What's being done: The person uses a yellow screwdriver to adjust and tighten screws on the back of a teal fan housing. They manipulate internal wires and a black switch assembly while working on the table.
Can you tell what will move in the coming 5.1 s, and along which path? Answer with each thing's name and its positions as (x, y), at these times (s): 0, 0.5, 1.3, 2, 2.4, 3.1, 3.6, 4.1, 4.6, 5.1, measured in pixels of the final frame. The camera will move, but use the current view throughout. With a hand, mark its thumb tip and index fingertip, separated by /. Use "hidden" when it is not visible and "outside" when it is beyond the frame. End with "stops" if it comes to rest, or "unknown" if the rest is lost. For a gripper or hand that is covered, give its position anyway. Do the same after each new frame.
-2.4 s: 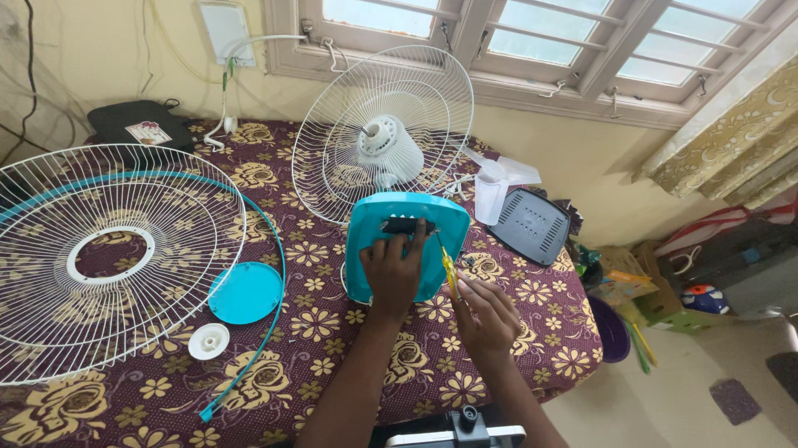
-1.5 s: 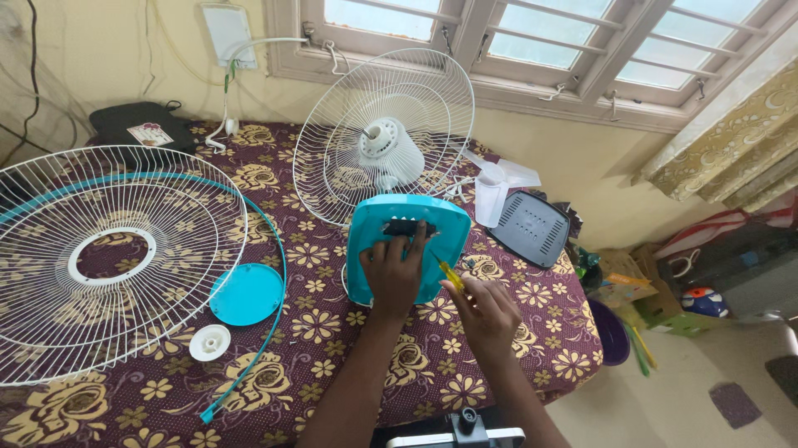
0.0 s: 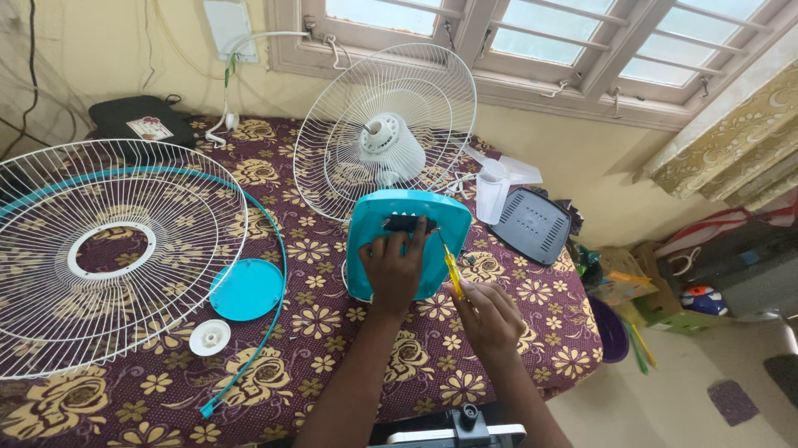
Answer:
right hand: (449, 287)/(461, 285) (445, 289)/(464, 288) (446, 286)/(469, 317) (447, 288)/(459, 282) (445, 290)/(454, 280) (449, 285)/(456, 283) (453, 280)/(458, 277) (458, 278)/(452, 265) (450, 276)/(431, 289) (461, 274)/(434, 274)

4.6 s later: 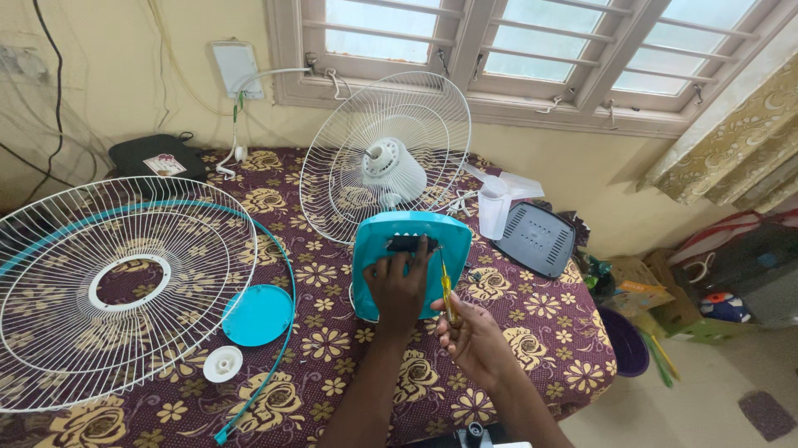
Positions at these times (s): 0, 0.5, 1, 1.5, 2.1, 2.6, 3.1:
yellow screwdriver: (448, 294) (452, 289) (448, 295) (454, 292) (482, 291) (456, 286) (460, 288)
right hand: (455, 296)/(437, 310) (466, 293)/(439, 295) (454, 287)/(442, 302) (463, 285)/(450, 291) (474, 290)/(481, 287) (452, 301)/(455, 286) (454, 297)/(459, 282)

